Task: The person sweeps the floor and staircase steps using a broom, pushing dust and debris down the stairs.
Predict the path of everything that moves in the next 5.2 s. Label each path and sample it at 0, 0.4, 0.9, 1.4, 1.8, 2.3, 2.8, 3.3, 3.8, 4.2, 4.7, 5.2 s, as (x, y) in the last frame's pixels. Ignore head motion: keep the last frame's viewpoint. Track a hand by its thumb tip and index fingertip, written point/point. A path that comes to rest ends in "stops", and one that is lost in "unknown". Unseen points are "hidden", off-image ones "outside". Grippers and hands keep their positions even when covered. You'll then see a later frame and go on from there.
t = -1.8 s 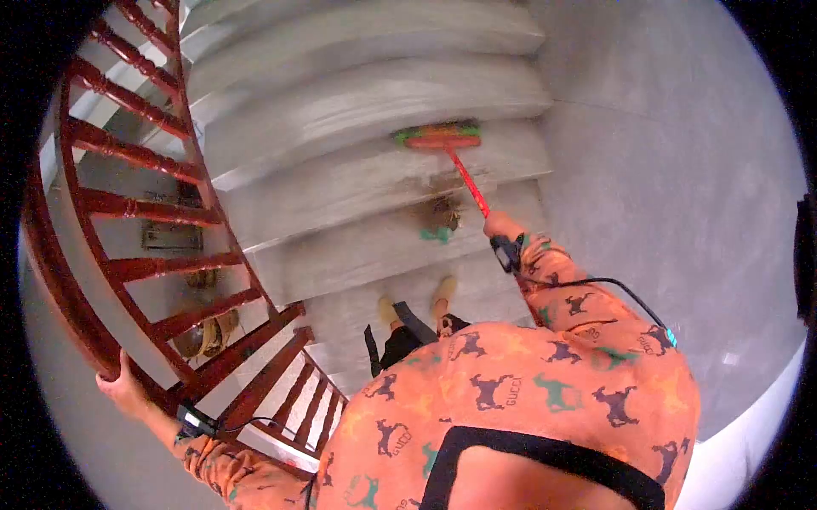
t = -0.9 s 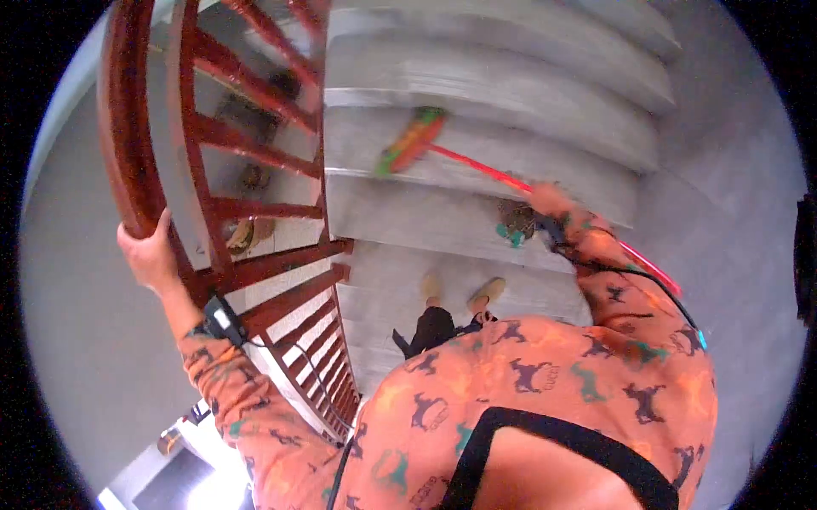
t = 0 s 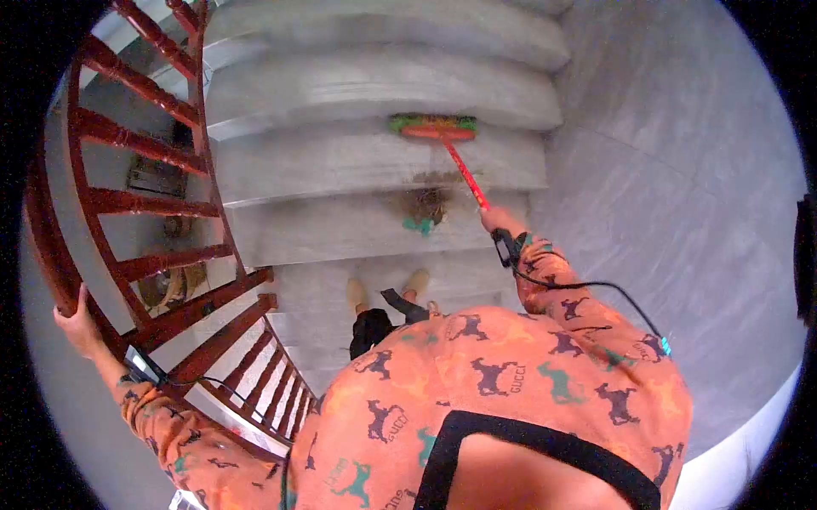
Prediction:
red-handled broom with green bristles: (461, 167) (485, 190) (458, 200) (289, 223) (360, 207) (401, 191) (441, 185) (508, 227) (508, 249) (500, 256) (445, 221) (387, 148)
right hand: (481, 214)/(492, 226) (511, 236)/(520, 252) (525, 252)/(535, 247) (367, 212)/(371, 198) (460, 214)/(467, 200) (445, 219)/(452, 224) (478, 226)/(489, 233) (535, 277)/(539, 293) (530, 299)/(533, 312) (522, 307)/(524, 317) (485, 264)/(493, 270) (439, 192)/(451, 198)

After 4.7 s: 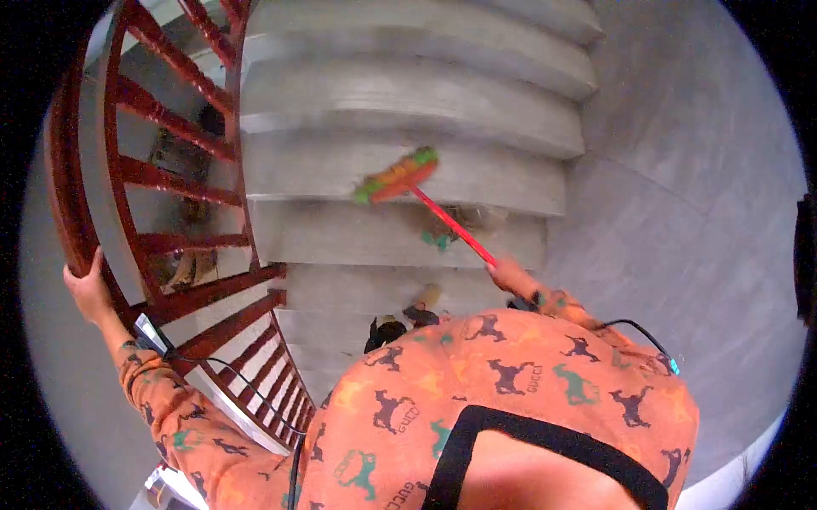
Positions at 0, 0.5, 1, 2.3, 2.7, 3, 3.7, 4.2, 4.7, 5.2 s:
red-handled broom with green bristles: (451, 223) (396, 149) (473, 212) (317, 217) (361, 258) (393, 259) (461, 260) (375, 271) (355, 256) (406, 263)
right hand: (488, 266)/(496, 273) (443, 193)/(456, 200) (525, 260)/(536, 272) (354, 214)/(363, 206) (400, 267)/(417, 264) unknown

